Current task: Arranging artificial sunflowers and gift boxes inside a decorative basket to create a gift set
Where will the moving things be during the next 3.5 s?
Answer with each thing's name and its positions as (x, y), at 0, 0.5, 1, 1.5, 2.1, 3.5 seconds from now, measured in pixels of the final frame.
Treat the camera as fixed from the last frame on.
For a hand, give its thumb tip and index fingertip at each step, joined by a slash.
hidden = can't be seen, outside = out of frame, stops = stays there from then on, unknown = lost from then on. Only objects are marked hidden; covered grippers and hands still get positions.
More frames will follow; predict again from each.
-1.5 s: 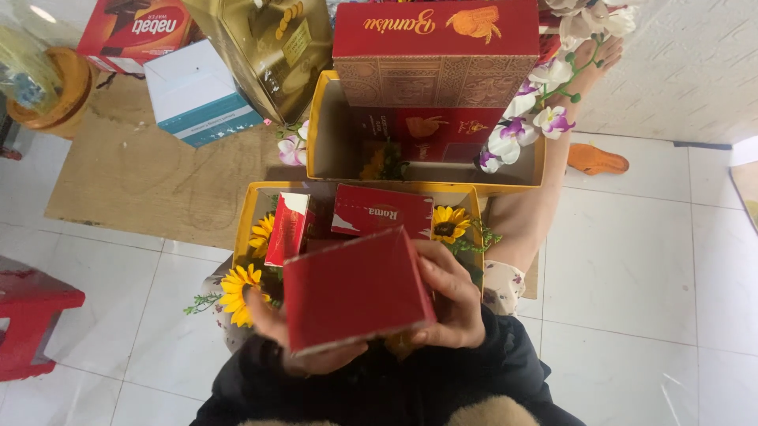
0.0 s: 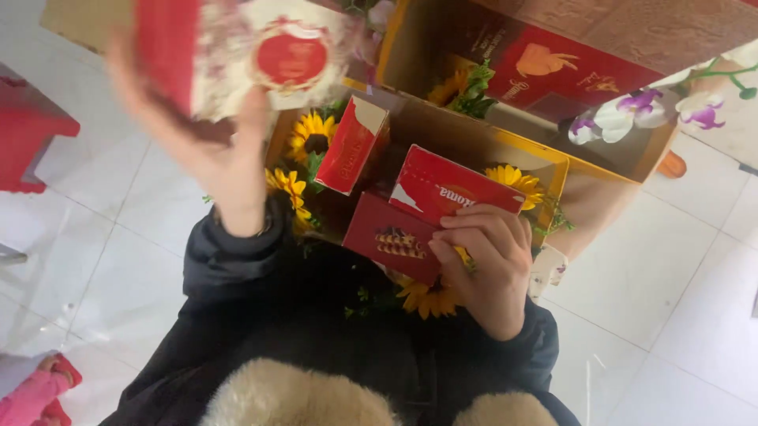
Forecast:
red and cream floral gift box: (243, 57) (283, 67) (326, 103) (319, 102) (316, 113) (326, 111)
left hand: (267, 92)/(126, 48) (292, 110)/(212, 49) (324, 144)/(291, 64) (321, 140)/(292, 62) (310, 126)/(262, 76) (464, 237)/(462, 184)
right hand: (435, 243)/(442, 236) (437, 239)/(444, 236) (438, 233)/(450, 240) (440, 235)/(454, 242) (443, 232)/(456, 242) (463, 219)/(468, 198)

